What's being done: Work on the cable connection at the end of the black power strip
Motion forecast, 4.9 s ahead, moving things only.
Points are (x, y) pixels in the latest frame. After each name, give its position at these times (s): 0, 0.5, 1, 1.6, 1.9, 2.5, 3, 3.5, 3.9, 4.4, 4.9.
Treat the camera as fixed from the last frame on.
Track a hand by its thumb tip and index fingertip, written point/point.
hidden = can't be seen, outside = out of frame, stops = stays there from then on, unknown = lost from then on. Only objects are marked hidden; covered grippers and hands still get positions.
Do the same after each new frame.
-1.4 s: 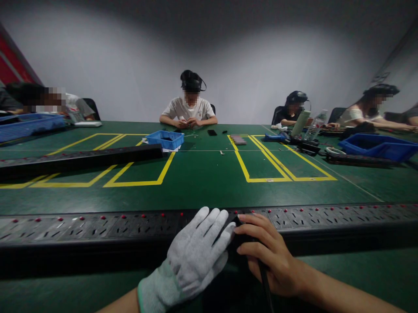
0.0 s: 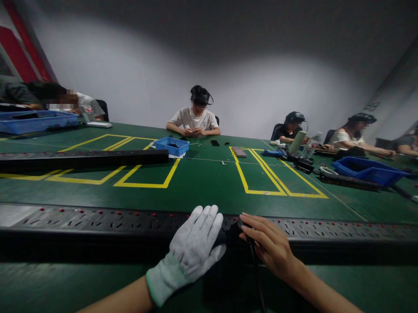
black power plug with cable: (238, 230) (262, 214) (225, 219) (222, 228) stops
right hand: (250, 235)/(242, 231) (262, 227)/(262, 221) (227, 224)/(226, 212) (229, 234)/(219, 226) (230, 241)/(223, 226) (230, 244)/(223, 222) stops

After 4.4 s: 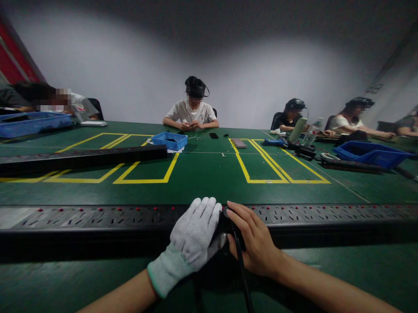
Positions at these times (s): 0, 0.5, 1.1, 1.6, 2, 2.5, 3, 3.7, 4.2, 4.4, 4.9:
right hand: (236, 236)/(226, 212) (235, 235)/(226, 213) (238, 235)/(227, 212) (242, 229)/(227, 213) (237, 234)/(227, 213) (239, 234)/(228, 214) (243, 231)/(229, 215) (244, 235)/(229, 213) (241, 250)/(230, 214) (243, 255)/(229, 215) (241, 232)/(229, 215)

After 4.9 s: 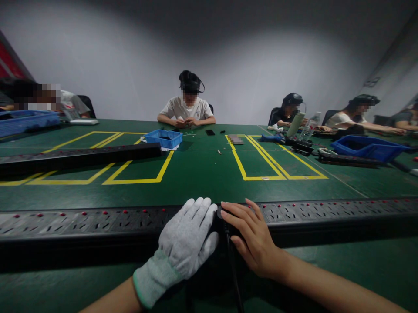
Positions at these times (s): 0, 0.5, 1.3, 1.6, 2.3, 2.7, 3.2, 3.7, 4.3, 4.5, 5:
black power plug with cable: (222, 218) (222, 218) (222, 218) (222, 218) (222, 218) (222, 218) (221, 219) (216, 215) (198, 215) (198, 212) (195, 222)
left hand: (212, 232)/(215, 208) (212, 232)/(215, 208) (213, 231)/(215, 207) (214, 232)/(215, 208) (216, 235)/(215, 207) (215, 234)/(215, 208) (215, 233)/(215, 207) (204, 221)/(204, 201) (184, 212)/(187, 210) (187, 211)/(189, 208) (185, 215)/(189, 202)
right hand: (234, 234)/(221, 216) (234, 259)/(222, 216) (234, 233)/(222, 218) (233, 231)/(222, 219) (235, 224)/(223, 219) (235, 223)/(223, 219) (231, 237)/(220, 222) (226, 219)/(219, 205) (206, 212)/(201, 201) (199, 209)/(196, 200) (206, 228)/(194, 212)

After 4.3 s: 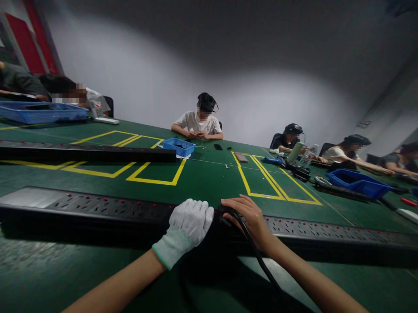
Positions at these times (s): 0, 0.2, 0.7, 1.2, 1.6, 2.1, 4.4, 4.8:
black power plug with cable: (223, 214) (221, 212) (218, 220) (221, 218) (220, 220) (222, 223) (259, 230) (259, 230)
left hand: (209, 211)/(208, 212) (209, 212)/(208, 210) (204, 215)/(208, 205) (207, 218)/(210, 208) (210, 215)/(214, 198) (216, 219)/(220, 199) (244, 252)/(246, 244) (245, 242)/(252, 234)
right hand: (226, 214)/(222, 204) (219, 211)/(217, 203) (223, 228)/(216, 213) (219, 224)/(219, 220) (213, 231)/(218, 212) (221, 224)/(219, 214) (265, 237)/(259, 224) (262, 246)/(254, 228)

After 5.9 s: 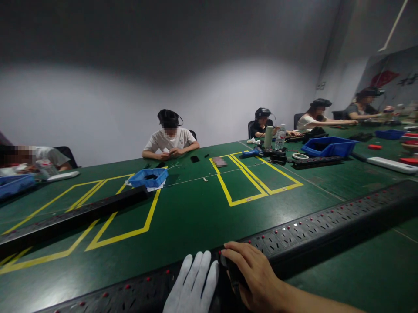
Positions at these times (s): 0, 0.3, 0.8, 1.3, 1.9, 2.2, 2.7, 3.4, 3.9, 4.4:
right hand: (245, 279)/(224, 253) (243, 277)/(224, 252) (243, 278)/(224, 253) (243, 278)/(224, 253) (238, 274)/(224, 253) stops

